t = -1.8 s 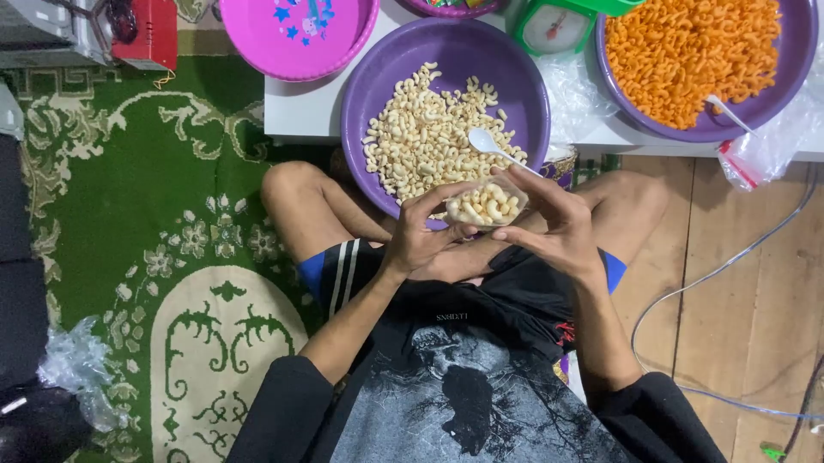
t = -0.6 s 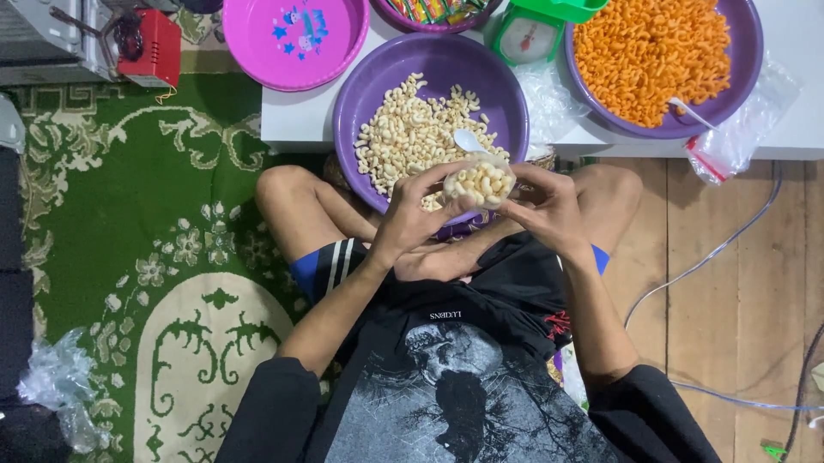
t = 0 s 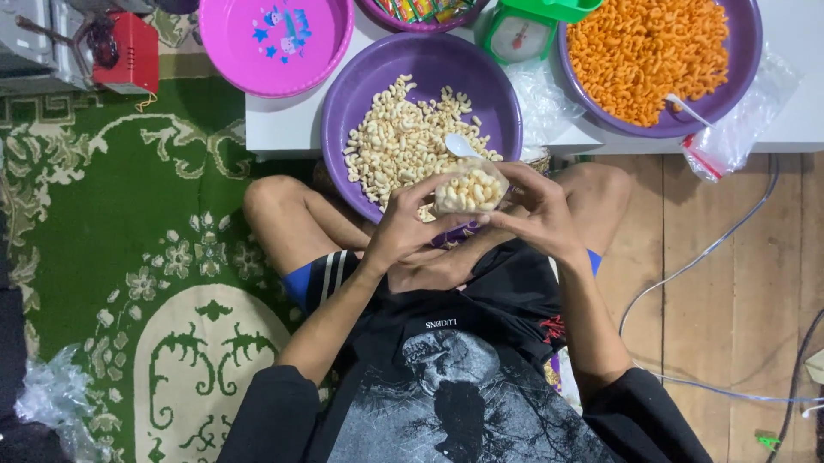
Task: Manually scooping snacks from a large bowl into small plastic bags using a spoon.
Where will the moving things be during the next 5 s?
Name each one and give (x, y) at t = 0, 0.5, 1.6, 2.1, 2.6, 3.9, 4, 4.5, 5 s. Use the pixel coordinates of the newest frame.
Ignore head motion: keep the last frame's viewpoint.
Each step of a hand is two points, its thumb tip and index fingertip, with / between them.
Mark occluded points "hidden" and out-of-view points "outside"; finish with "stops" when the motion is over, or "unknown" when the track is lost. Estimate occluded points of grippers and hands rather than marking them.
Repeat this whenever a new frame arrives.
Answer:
small clear plastic bag of pale snacks: (470, 190) (464, 206) (480, 209) (478, 204) (461, 193) outside outside outside outside
left hand: (468, 222)/(461, 175) (461, 233)/(461, 196) (469, 230)/(468, 203) (464, 232)/(457, 166) (462, 224)/(459, 181) (537, 54)/outside (543, 10)/outside outside outside
right hand: (477, 218)/(484, 167) (497, 221)/(497, 217) (477, 231)/(473, 200) (475, 226)/(472, 194) (473, 217)/(480, 177) (588, 58)/outside (608, 11)/outside outside outside

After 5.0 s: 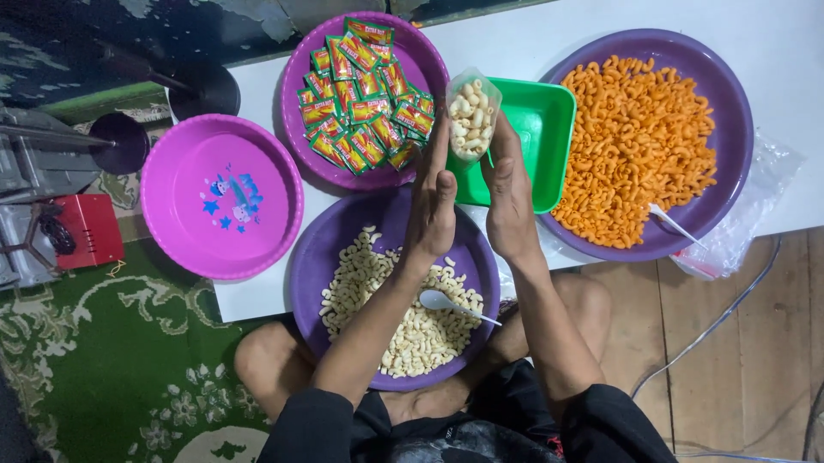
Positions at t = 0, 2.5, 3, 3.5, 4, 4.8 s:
small clear plastic bag of pale snacks: (471, 116) (451, 134) stops
left hand: (447, 175)/(447, 114) (406, 396)/(402, 346) (401, 393)/(394, 343) (394, 394)/(386, 343) (389, 404)/(379, 354) (395, 396)/(384, 349)
right hand: (507, 157)/(492, 101) (411, 413)/(396, 367) (407, 426)/(391, 363) (407, 429)/(394, 365) (397, 431)/(392, 367) (415, 408)/(394, 357)

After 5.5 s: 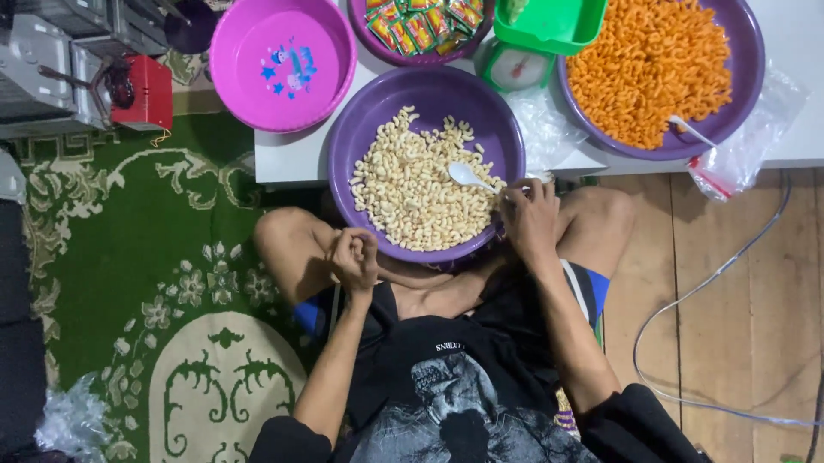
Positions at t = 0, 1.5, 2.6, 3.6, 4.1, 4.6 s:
white plastic spoon: (471, 177) (435, 89) (418, 119) (391, 149) (419, 108) (417, 154)
left hand: (375, 233)/(373, 238) (354, 213)/(335, 186) stops
right hand: (502, 203)/(503, 192) (472, 102)/(469, 102) (453, 120)/(451, 123) (425, 145)/(422, 147) (453, 112)/(453, 113) (452, 158)/(450, 156)

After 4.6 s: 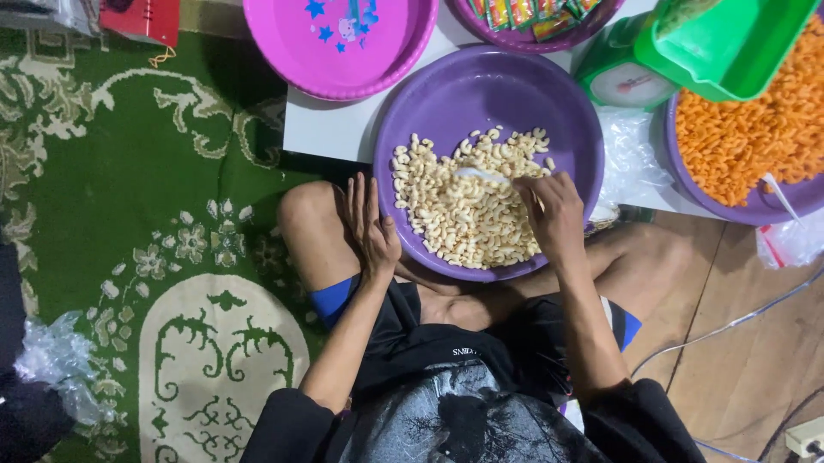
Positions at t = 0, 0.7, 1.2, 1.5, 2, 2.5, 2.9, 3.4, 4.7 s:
white plastic spoon: (483, 175) (488, 193) (523, 216) (539, 224) (497, 212) (472, 222) (469, 230) (535, 196) (539, 219)
left hand: (393, 219)/(377, 179) (405, 235)/(387, 190) unknown
right hand: (518, 185)/(516, 182) (520, 217)/(515, 213) (552, 243)/(550, 237) (563, 250)/(561, 245) (518, 238)/(514, 235) (486, 241)/(483, 236) (492, 256)/(491, 251) (558, 228)/(555, 224) (563, 246)/(563, 243)

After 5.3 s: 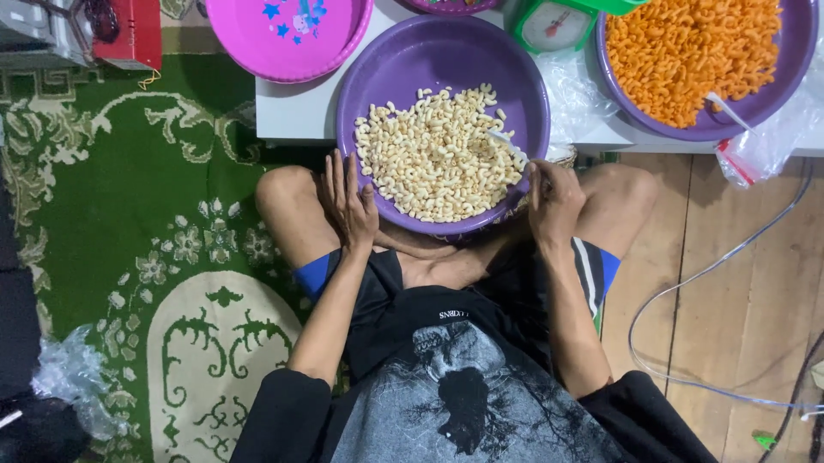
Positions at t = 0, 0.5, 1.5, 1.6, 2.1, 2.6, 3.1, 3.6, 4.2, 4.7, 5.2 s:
white plastic spoon: (509, 145) (483, 153) (446, 124) (438, 101) (398, 96) (453, 123) (443, 86) (466, 61) (466, 70) (464, 121) (431, 91)
left hand: (372, 187)/(355, 154) (381, 189)/(365, 158) (372, 182)/(351, 150) (369, 173)/(347, 144) (350, 167)/(335, 129) (345, 147)/(333, 123) (354, 166)/(339, 128) (364, 169)/(342, 123) (366, 170)/(340, 124) (367, 172)/(342, 126) (355, 172)/(338, 129)
right hand: (533, 167)/(531, 167) (511, 171)/(512, 169) (484, 136)/(482, 139) (475, 118)/(474, 121) (425, 81)/(423, 84) (489, 125)/(486, 121) (474, 79)/(472, 82) (506, 68)/(504, 73) (505, 67)/(505, 76) (499, 123)/(497, 127) (461, 89)/(466, 91)

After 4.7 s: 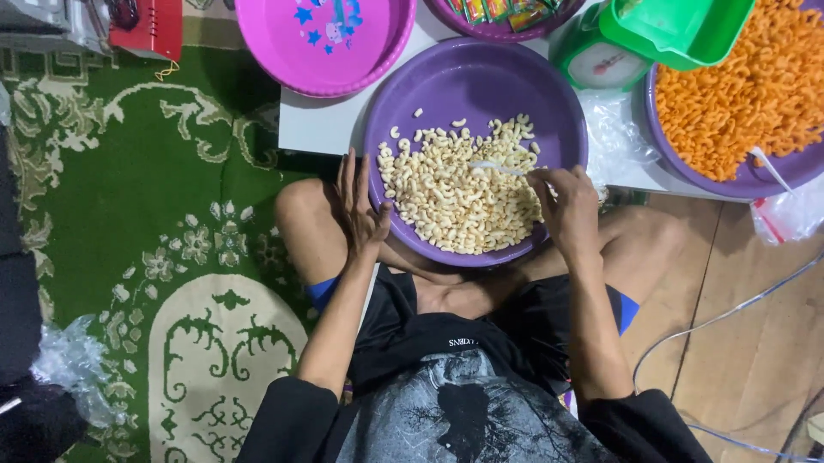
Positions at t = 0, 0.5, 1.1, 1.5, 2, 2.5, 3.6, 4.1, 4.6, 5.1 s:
white plastic spoon: (497, 167) (465, 129) (417, 135) (495, 96) (501, 170) (509, 198) (550, 210) (536, 202) (493, 197) (529, 224)
left hand: (393, 209)/(370, 155) (381, 208)/(365, 158) (373, 202)/(361, 154) (374, 202)/(362, 155) (379, 206)/(368, 160) (396, 207)/(382, 175) (404, 225)/(382, 181) (412, 228)/(383, 178) (411, 225)/(389, 171) (411, 223)/(389, 171)
right hand: (534, 175)/(531, 177) (497, 133)/(501, 134) (450, 127)/(446, 126) (532, 114)/(529, 118) (532, 180)/(532, 182) (529, 214)/(530, 212) (570, 233)/(568, 224) (561, 223)/(559, 216) (511, 223)/(509, 209) (553, 235)/(552, 231)

